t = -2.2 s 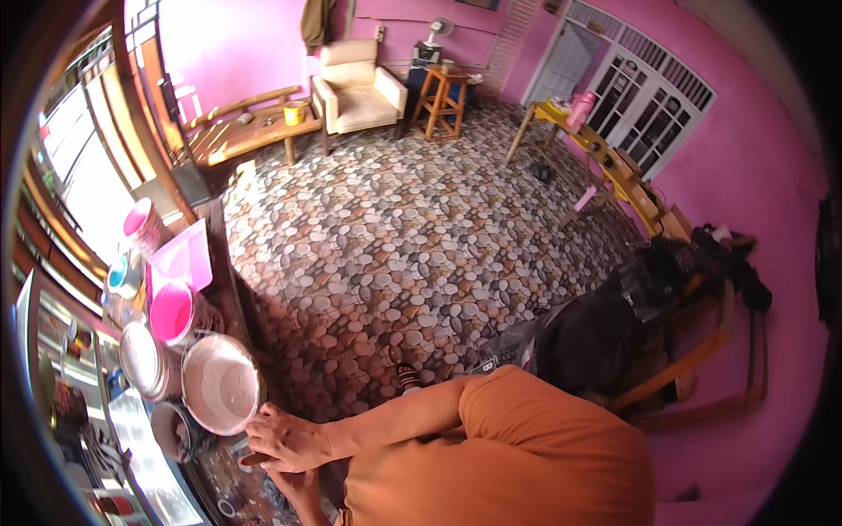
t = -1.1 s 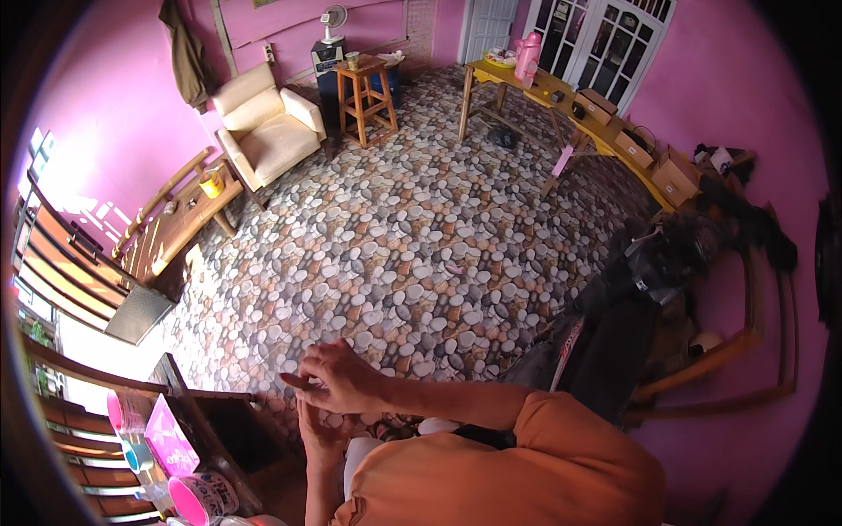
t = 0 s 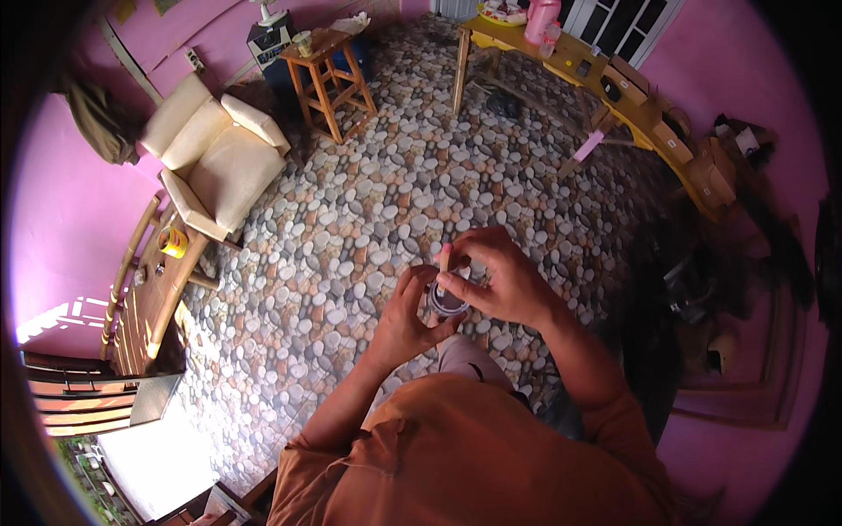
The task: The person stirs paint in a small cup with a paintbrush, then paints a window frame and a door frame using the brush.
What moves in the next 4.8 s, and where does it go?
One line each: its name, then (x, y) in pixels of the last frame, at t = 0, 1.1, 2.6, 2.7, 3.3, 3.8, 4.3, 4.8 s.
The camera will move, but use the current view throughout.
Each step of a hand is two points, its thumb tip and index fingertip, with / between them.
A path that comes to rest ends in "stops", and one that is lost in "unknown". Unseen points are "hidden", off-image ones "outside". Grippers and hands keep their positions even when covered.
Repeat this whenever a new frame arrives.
small clear paint cup: (447, 299) (433, 46) outside outside outside outside outside outside
wooden paintbrush with red tip: (443, 270) (428, 21) outside outside outside outside outside outside
left hand: (460, 318)/(443, 272) (440, 54)/(434, 34) outside outside outside outside outside outside
right hand: (443, 284)/(444, 261) (423, 23)/(432, 23) outside outside outside outside outside outside

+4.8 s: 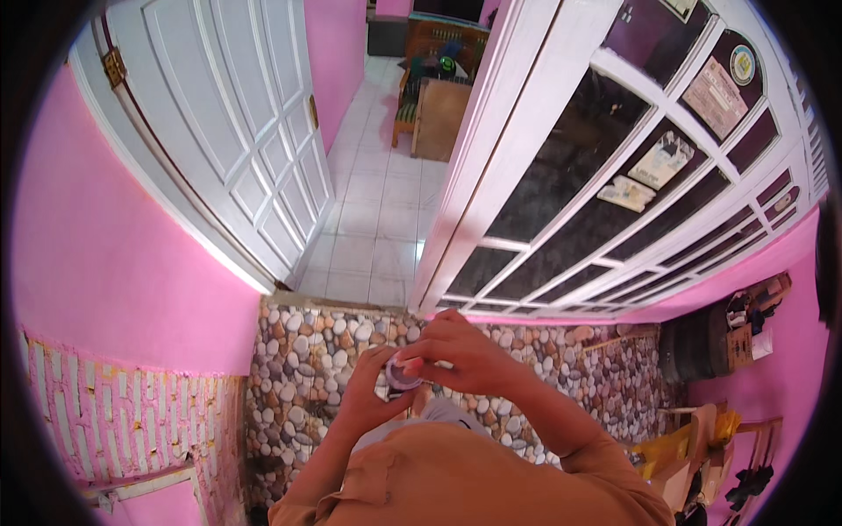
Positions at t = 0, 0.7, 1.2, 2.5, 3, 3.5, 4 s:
small clear paint cup: (401, 375) (359, 284) (285, 223) (345, 133) (355, 104) (345, 93) (345, 107)
wooden paintbrush with red tip: (410, 364) (361, 254) (286, 184) (344, 113) (353, 83) (345, 72) (342, 85)
left hand: (415, 391)/(401, 352) (370, 299)/(353, 266) (296, 238)/(290, 207) (351, 139)/(342, 124) (362, 109)/(351, 99) (354, 95)/(338, 90) (353, 106)/(338, 106)
right hand: (411, 372)/(401, 360) (360, 265)/(354, 251) (281, 190)/(283, 181) (344, 114)/(345, 111) (351, 85)/(353, 82) (345, 72)/(345, 70) (343, 85)/(341, 84)

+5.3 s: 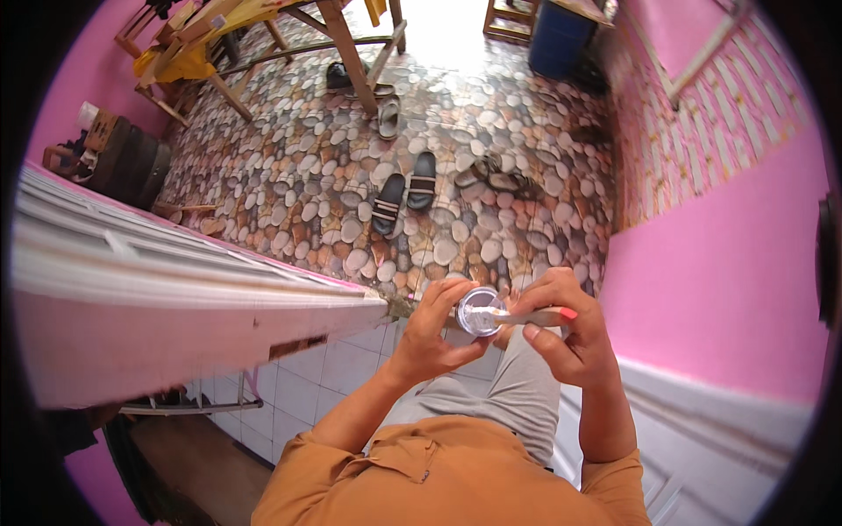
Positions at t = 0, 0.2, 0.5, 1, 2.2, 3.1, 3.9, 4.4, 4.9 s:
small clear paint cup: (480, 313) (507, 234) (508, 126) (395, 77) (299, 147) (306, 217) (316, 219) (317, 226) (316, 226)
wooden paintbrush with red tip: (524, 317) (559, 195) (546, 53) (382, 1) (271, 107) (278, 188) (277, 187) (274, 196) (278, 196)
left hand: (484, 340)/(477, 285) (517, 268)/(496, 201) (536, 156)/(486, 94) (429, 87)/(362, 69) (318, 137)/(279, 157) (315, 202)/(296, 228) (323, 201)/(308, 231) (325, 209)/(310, 239) (324, 210)/(309, 240)
right hand: (530, 334)/(522, 312) (567, 216)/(551, 189) (564, 70)/(534, 43) (396, 9)/(360, 4) (281, 105)/(266, 114) (280, 183)/(272, 189) (269, 185)/(265, 188) (264, 197)/(264, 197) (273, 200)/(273, 197)

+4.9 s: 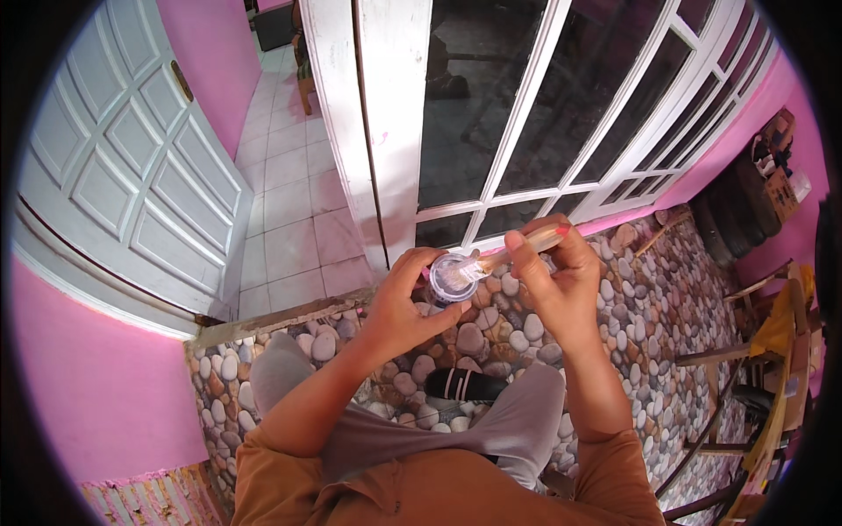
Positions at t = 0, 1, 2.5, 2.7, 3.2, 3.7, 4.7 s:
small clear paint cup: (453, 279) (439, 283) (438, 288) (432, 281) (417, 263) (406, 254) (421, 269)
wooden paintbrush with red tip: (510, 252) (487, 242) (494, 267) (497, 264) (487, 248) (475, 247) (479, 246)
left hand: (461, 307)/(445, 254) (450, 310)/(434, 259) (447, 315)/(431, 262) (443, 308)/(424, 255) (429, 288)/(410, 239) (422, 282)/(396, 232) (433, 295)/(417, 243)
right hand: (510, 239)/(518, 246) (488, 223)/(491, 231) (506, 262)/(510, 260) (513, 259)/(513, 255) (511, 244)/(509, 237) (496, 242)/(498, 232) (493, 223)/(493, 233)

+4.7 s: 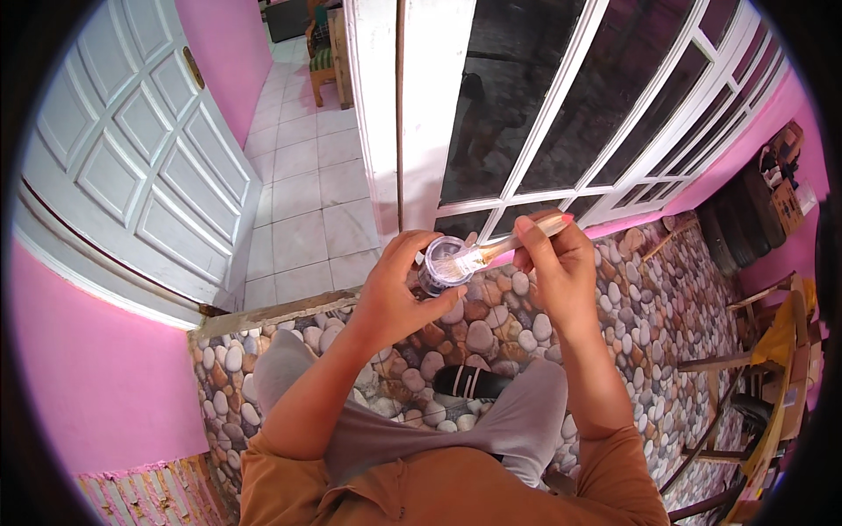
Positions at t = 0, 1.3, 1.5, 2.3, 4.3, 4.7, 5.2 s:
small clear paint cup: (445, 264) (456, 270) (454, 270) (456, 270) (469, 279) stops
wooden paintbrush with red tip: (507, 243) (505, 257) (506, 258) (523, 256) (519, 238) stops
left hand: (456, 291)/(442, 239) (463, 298)/(449, 244) (463, 298)/(450, 243) (465, 297)/(451, 241) (474, 307)/(464, 253) stops
right hand: (521, 221)/(520, 231) (493, 268)/(502, 248) (491, 271)/(501, 250) (531, 255)/(538, 248) (524, 211)/(528, 224) (523, 215)/(527, 226) (525, 206)/(528, 222)

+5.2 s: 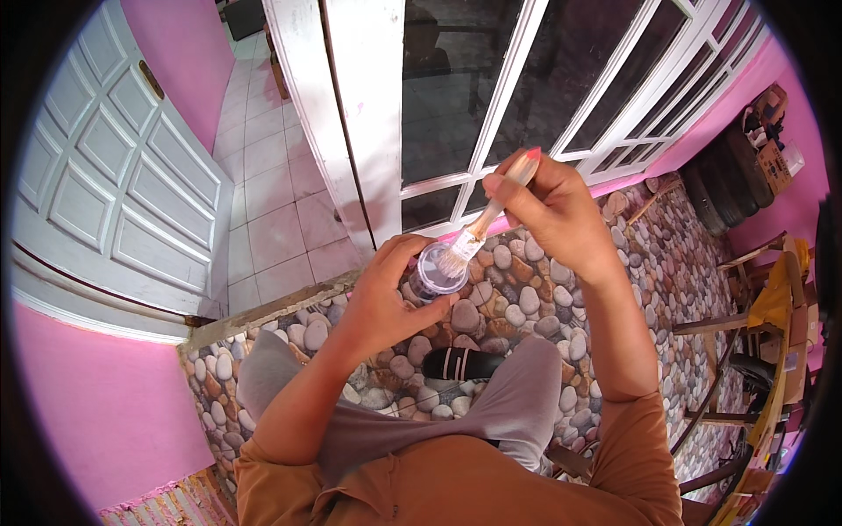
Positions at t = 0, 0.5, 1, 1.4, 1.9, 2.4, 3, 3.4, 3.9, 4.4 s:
small clear paint cup: (439, 270) (431, 261) (419, 254) (411, 249) (410, 251) (408, 257) (400, 267) (405, 271) stops
wooden paintbrush with red tip: (489, 212) (510, 215) (545, 74) (527, 101) (533, 72) (517, 69) (441, 124) (429, 86) (415, 112) (409, 109)
left hand: (448, 298)/(435, 243) (444, 290)/(423, 234) (432, 284)/(414, 230) (426, 277)/(404, 223) (426, 280)/(404, 224) (424, 284)/(403, 230) (416, 296)/(391, 238) (421, 302)/(395, 241) stops
right hand: (490, 182)/(495, 199) (536, 193)/(528, 198) (619, 76)/(593, 77) (599, 88)/(566, 90) (619, 80)/(581, 71) (587, 72)/(552, 70) (460, 118)/(450, 113) (446, 80)/(441, 76) (423, 109)/(425, 105) (418, 101)/(418, 101)

